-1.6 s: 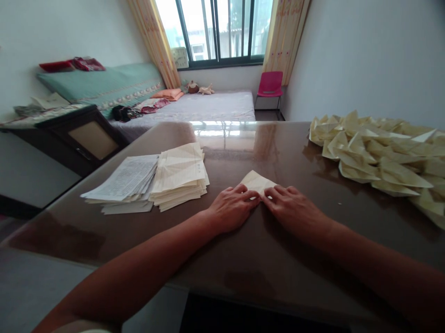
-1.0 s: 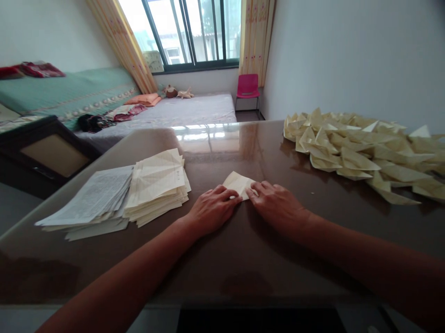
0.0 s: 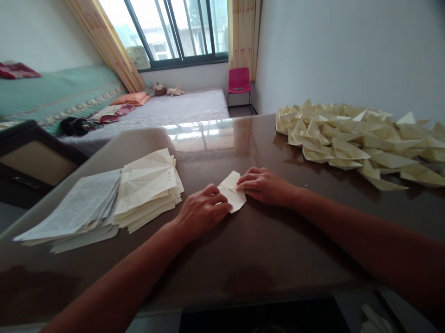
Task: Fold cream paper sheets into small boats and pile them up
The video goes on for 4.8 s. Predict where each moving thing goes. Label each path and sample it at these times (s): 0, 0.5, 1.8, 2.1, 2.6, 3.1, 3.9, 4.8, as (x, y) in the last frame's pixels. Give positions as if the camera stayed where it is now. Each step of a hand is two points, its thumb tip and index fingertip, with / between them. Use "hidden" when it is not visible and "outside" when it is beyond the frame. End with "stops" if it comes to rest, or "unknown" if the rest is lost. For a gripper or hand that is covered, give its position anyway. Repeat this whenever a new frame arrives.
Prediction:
left hand: (227, 210)/(233, 208) (230, 198)/(228, 204) (228, 193)/(230, 186) (230, 199)/(237, 191) (234, 205)/(239, 194) (234, 205)/(238, 194) (230, 219)/(239, 199) (228, 202)/(233, 195)
right hand: (246, 192)/(237, 192) (246, 204)/(241, 199) (236, 196)/(243, 195) (236, 195)/(242, 194) (255, 189)/(242, 193) (255, 209)/(246, 206) (254, 210)/(247, 205) (237, 199)/(235, 189)

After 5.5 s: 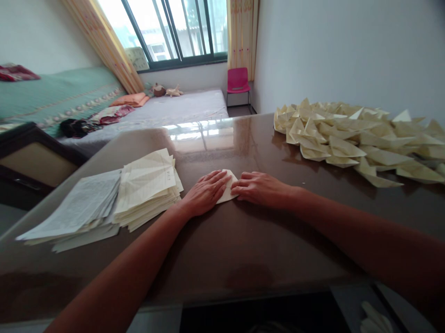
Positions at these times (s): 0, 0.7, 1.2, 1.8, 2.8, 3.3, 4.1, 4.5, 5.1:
folded cream paper sheet: (229, 187) (230, 189) (234, 192) stops
left hand: (225, 188)/(232, 177) (224, 186)/(229, 174) (228, 208)/(235, 194) (234, 209)/(234, 191) (231, 207)/(233, 188) (231, 204)/(233, 191) (231, 199)/(231, 199) (226, 190)/(228, 191) (224, 189)/(225, 185)
right hand: (240, 199)/(234, 198) (240, 189)/(236, 188) (247, 197)/(237, 187) (243, 203)/(235, 191) (241, 200)/(235, 189) (245, 199)/(234, 184) (247, 193)/(251, 196) (248, 185)/(249, 187) (245, 183)/(249, 182)

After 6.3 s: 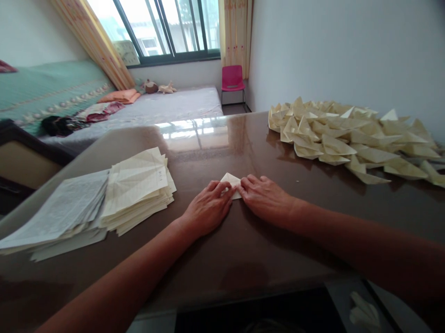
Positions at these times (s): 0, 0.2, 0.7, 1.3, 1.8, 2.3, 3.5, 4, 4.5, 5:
left hand: (232, 202)/(240, 190) (232, 202)/(238, 189) (227, 201)/(226, 193) (226, 200)/(230, 190) (227, 197)/(228, 191) (221, 191)/(219, 188) (224, 192)/(227, 189) (222, 190)/(222, 192) (221, 191)/(219, 190) (220, 188)/(218, 177)
right hand: (246, 196)/(241, 193) (249, 198)/(243, 193) (254, 194)/(251, 194) (256, 187)/(255, 190) (246, 186)/(251, 179) (241, 188)/(241, 186) (237, 189)/(237, 189) (237, 187)/(237, 187) (236, 190)/(242, 185) (237, 187)/(238, 183)

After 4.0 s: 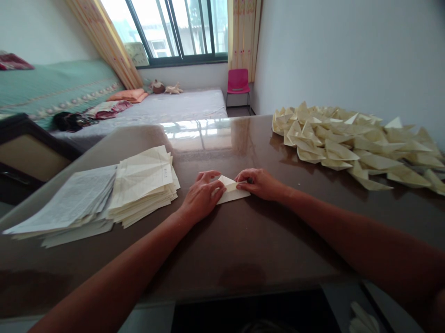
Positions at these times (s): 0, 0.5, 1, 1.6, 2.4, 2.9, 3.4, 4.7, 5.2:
folded cream paper sheet: (229, 190) (229, 186) (228, 187) (220, 188) (227, 176) (225, 176) (225, 175) (223, 175) (230, 179)
left hand: (225, 189)/(224, 192) (223, 190)/(222, 190) (223, 188)/(220, 176) (222, 184)/(220, 186) (214, 179)/(212, 177) (205, 173)/(207, 174) (210, 174)/(212, 175) (228, 189)/(232, 184) (219, 181)/(218, 179)
right hand: (239, 187)/(239, 187) (238, 190)/(244, 185) (239, 187)/(240, 183) (238, 182)/(235, 180) (241, 176)/(243, 183) (239, 176)/(239, 183) (239, 176)/(240, 183) (233, 188)/(235, 193) (243, 178)/(236, 176)

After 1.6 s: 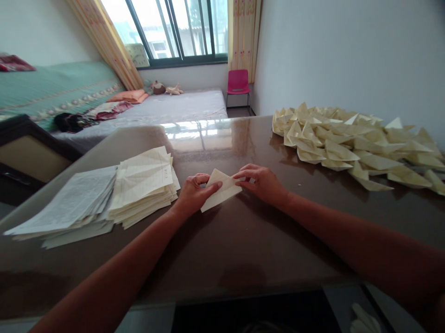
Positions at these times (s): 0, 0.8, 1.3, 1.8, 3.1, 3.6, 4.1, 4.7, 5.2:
folded cream paper sheet: (220, 189) (227, 177) (225, 176) (225, 175) (223, 175) (230, 179) (225, 187) (233, 185) (231, 185)
left hand: (223, 184)/(220, 186) (214, 179)/(212, 178) (205, 174)/(207, 175) (210, 175)/(212, 176) (228, 190)/(232, 184) (219, 182)/(218, 179) (215, 188)/(216, 187) (223, 196)/(229, 193) (224, 197)/(229, 194)
right hand: (238, 182)/(235, 180) (241, 177)/(243, 184) (239, 177)/(239, 183) (239, 176)/(241, 184) (233, 188)/(235, 193) (243, 179)/(236, 177) (238, 197)/(230, 188) (247, 192)/(242, 173) (247, 192)/(250, 194)

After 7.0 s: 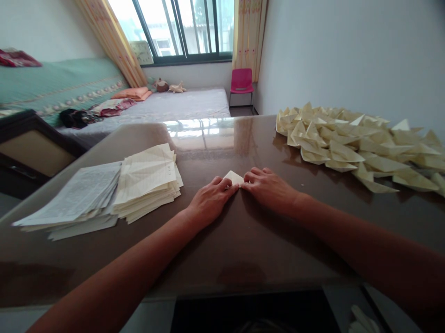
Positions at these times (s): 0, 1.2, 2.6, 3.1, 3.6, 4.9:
folded cream paper sheet: (234, 179) (233, 180) (242, 184) (235, 173) (235, 168) (238, 167)
left hand: (230, 195)/(241, 187) (225, 192)/(224, 192) (242, 180)/(239, 181) (233, 175)/(234, 161) (221, 165)/(221, 170) (226, 167)/(224, 174)
right hand: (248, 190)/(243, 188) (247, 186)/(250, 181) (245, 182)/(245, 182) (250, 177)/(250, 180) (251, 174)/(252, 179) (252, 166)/(258, 175)

